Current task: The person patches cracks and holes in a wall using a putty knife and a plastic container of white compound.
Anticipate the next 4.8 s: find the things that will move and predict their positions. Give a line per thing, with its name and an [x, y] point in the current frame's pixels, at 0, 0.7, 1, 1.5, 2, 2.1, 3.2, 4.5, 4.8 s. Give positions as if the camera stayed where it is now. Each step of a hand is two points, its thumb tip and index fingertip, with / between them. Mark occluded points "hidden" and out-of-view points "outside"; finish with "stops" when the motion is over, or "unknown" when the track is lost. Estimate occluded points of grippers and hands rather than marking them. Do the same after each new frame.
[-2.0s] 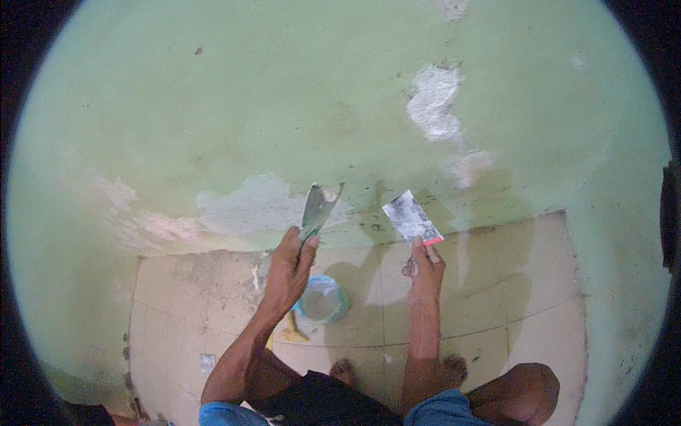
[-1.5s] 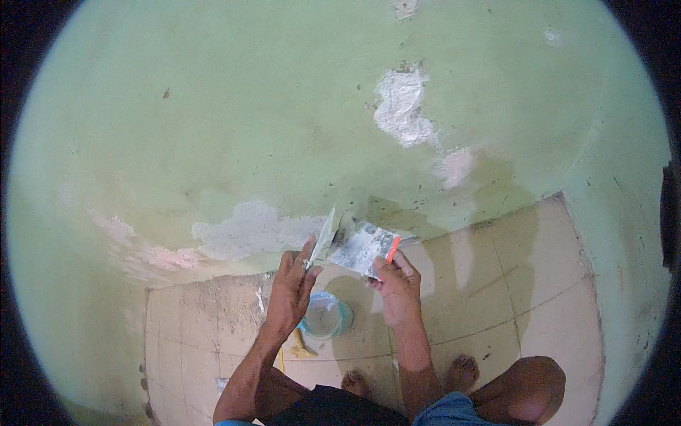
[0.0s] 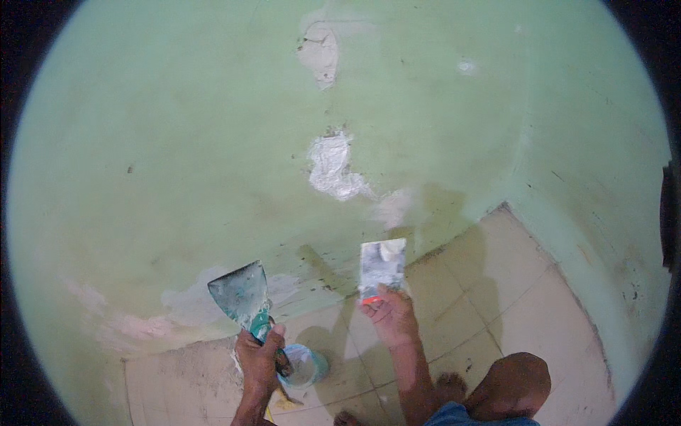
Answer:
flat metal scraper with orange grip: [382, 271] [408, 237] [408, 211] [374, 66] [370, 38] [382, 40] [366, 60] [359, 108] [361, 119]
right hand: [381, 290]/[381, 280] [419, 257]/[403, 239] [446, 222]/[413, 209] [381, 109]/[380, 58] [389, 70]/[367, 31] [397, 72]/[380, 33] [357, 76]/[372, 51] [365, 130]/[350, 100] [378, 130]/[357, 108]

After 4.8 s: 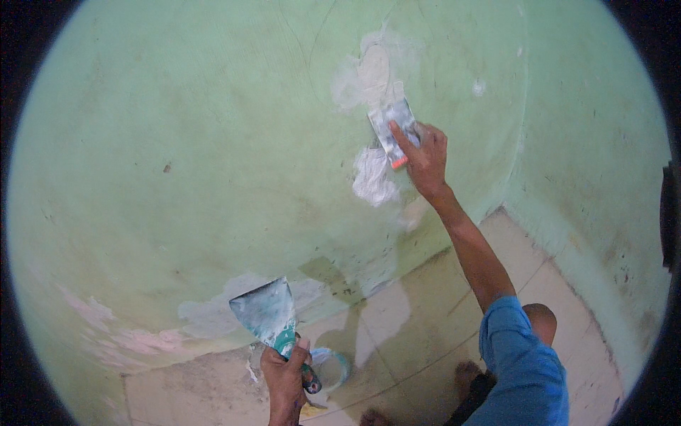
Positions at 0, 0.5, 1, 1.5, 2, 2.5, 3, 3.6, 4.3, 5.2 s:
green-handled putty knife: [272, 322] [270, 322] [270, 322] [272, 322] [283, 316] [326, 326] [319, 300] [261, 325] stops
flat metal scraper with orange grip: [395, 132] [372, 123] [385, 130] [403, 143] [425, 165] [369, 263] [354, 288] [380, 206] [334, 220] [346, 196]
left hand: [305, 341]/[299, 341] [303, 343]/[297, 334] [303, 341]/[296, 341] [304, 340]/[297, 341] [283, 333]/[292, 329] [312, 336]/[325, 337] [308, 332]/[300, 308] [265, 348]/[261, 353] [267, 346]/[267, 349] [266, 348]/[266, 348]
right hand: [409, 144]/[394, 122] [380, 141]/[378, 107] [398, 146]/[388, 117] [426, 146]/[404, 124] [437, 177]/[421, 162] [380, 267]/[370, 254] [364, 292]/[354, 289] [365, 229]/[385, 201] [333, 236]/[350, 204] [345, 217]/[357, 184]

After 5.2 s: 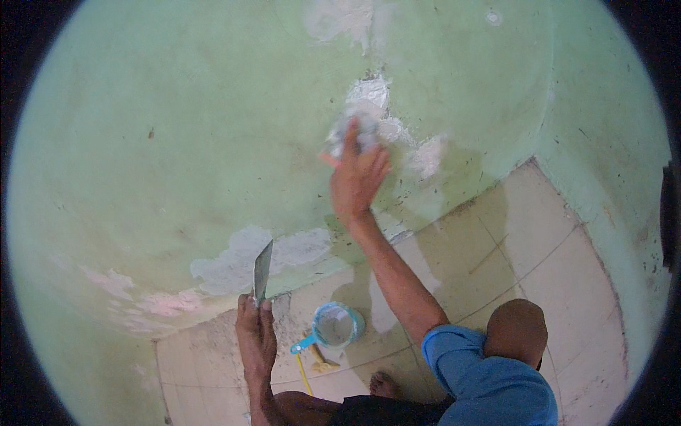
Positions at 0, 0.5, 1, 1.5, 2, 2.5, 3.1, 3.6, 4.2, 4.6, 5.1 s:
green-handled putty knife: [261, 277] [256, 289] [256, 283] [257, 283] [254, 284] [262, 281] [265, 277] [256, 283] [262, 279] [262, 287] [274, 274]
flat metal scraper with orange grip: [350, 136] [353, 129] [369, 151] [399, 144] [369, 131] [329, 148] [379, 113] [384, 124] [353, 121] [421, 139] [403, 162]
left hand: [264, 304]/[265, 303] [259, 313]/[261, 316] [258, 307]/[261, 313] [260, 309]/[261, 314] [255, 310]/[259, 314] [263, 308]/[266, 309] [265, 300]/[268, 309] [257, 305]/[260, 308] [261, 304]/[264, 309] [261, 308]/[265, 315] [272, 299]/[280, 303]
right hand: [351, 159]/[361, 123] [373, 142]/[345, 126] [388, 153]/[361, 138] [387, 163]/[395, 130] [353, 159]/[364, 121] [338, 172]/[337, 135] [400, 117]/[365, 117] [404, 129]/[369, 126] [380, 132]/[345, 122] [438, 147]/[411, 134] [414, 192]/[400, 164]

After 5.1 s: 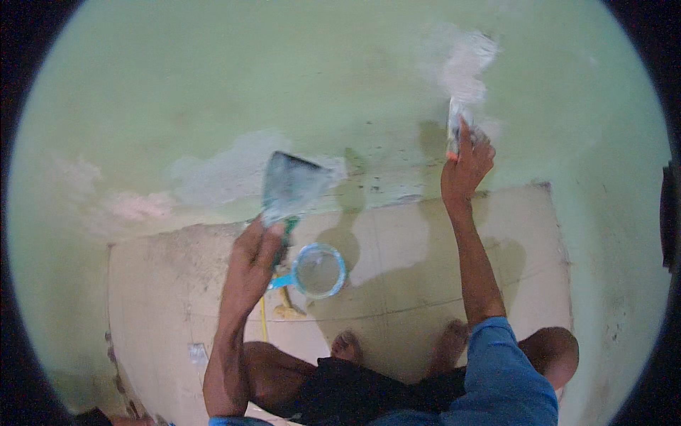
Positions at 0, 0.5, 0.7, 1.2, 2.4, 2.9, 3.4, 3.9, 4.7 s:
green-handled putty knife: [287, 197] [310, 234] [312, 222] [304, 220] [244, 236] [254, 281] [253, 286] [269, 329] [265, 330]
flat metal scraper with orange grip: [458, 128] [367, 198] [405, 175] [442, 168] [425, 188] [368, 248] [346, 270] [343, 280] [325, 288]
blue plastic dipper of compound: [318, 271] [318, 271] [318, 271] [318, 271] [318, 271] [318, 271] [331, 277] [333, 285] [315, 273]
left hand: [277, 228]/[283, 234] [295, 241]/[307, 256] [296, 238]/[305, 244] [282, 247]/[291, 214] [252, 262]/[244, 261] [270, 278]/[268, 278] [274, 286]/[268, 283] [290, 326]/[283, 324] [281, 323]/[278, 325]
right hand: [456, 161]/[456, 129] [374, 205]/[359, 192] [400, 185]/[395, 167] [448, 187]/[446, 163] [436, 205]/[435, 186] [377, 248]/[380, 247] [359, 276]/[358, 269] [342, 293]/[342, 291] [330, 295]/[332, 291]

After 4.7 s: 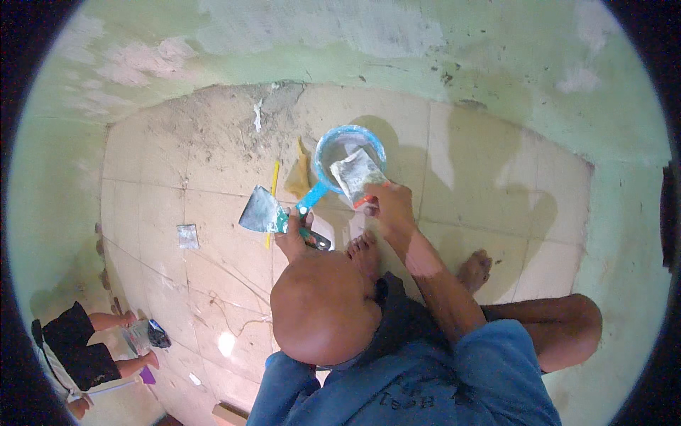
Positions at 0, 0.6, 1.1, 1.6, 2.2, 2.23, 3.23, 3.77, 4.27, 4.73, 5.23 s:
green-handled putty knife: [272, 217] [269, 185] [362, 158] [386, 146] [384, 93] [387, 92] [461, 139] [475, 102] [452, 72] [508, 85] [486, 68]
flat metal scraper with orange grip: [359, 178] [386, 126] [438, 138] [450, 88] [438, 118] [441, 119] hidden hidden [541, 89] [551, 96] [533, 98]
blue plastic dipper of compound: [349, 158] [369, 177] stops
left hand: [294, 211]/[289, 213] [279, 203]/[273, 200] [376, 187]/[377, 166] [379, 190]/[374, 158] [354, 138]/[364, 90] [350, 135]/[364, 87] [437, 190]/[441, 159] [486, 167]/[476, 171] [479, 130]/[463, 110] [514, 131]/[486, 100] [496, 137]/[492, 142]
right hand: [364, 188]/[367, 184] [397, 147]/[393, 129] [466, 121]/[465, 119] [480, 99]/[477, 84] [468, 125]/[453, 104] [472, 124]/[456, 102] unknown

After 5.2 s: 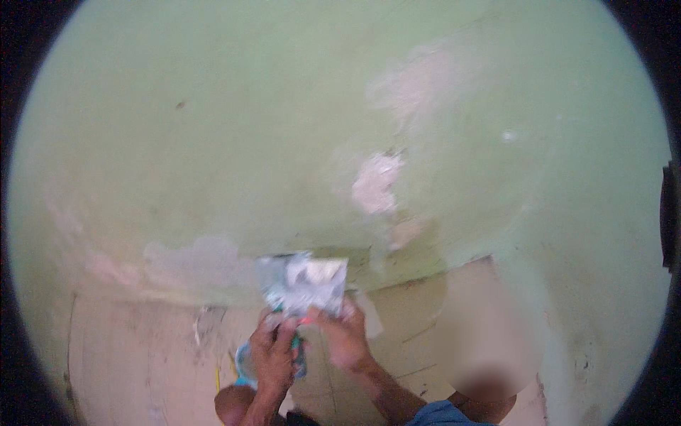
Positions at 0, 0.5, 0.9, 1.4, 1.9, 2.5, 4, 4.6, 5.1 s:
green-handled putty knife: [277, 285] [304, 297] [458, 249] [504, 74] [533, 99] [562, 126] [573, 84] outside outside
flat metal scraper with orange grip: [315, 288] [308, 335] [260, 265] hidden hidden hidden hidden hidden hidden
left hand: [291, 322]/[295, 324] [300, 359]/[304, 358] [257, 351]/[274, 349] unknown
right hand: [313, 311]/[315, 288] [303, 371]/[302, 356] [443, 336]/[445, 318] [483, 72]/[496, 85] [516, 96]/[512, 108] [531, 110]/[538, 121] [552, 67]/[557, 83] outside outside

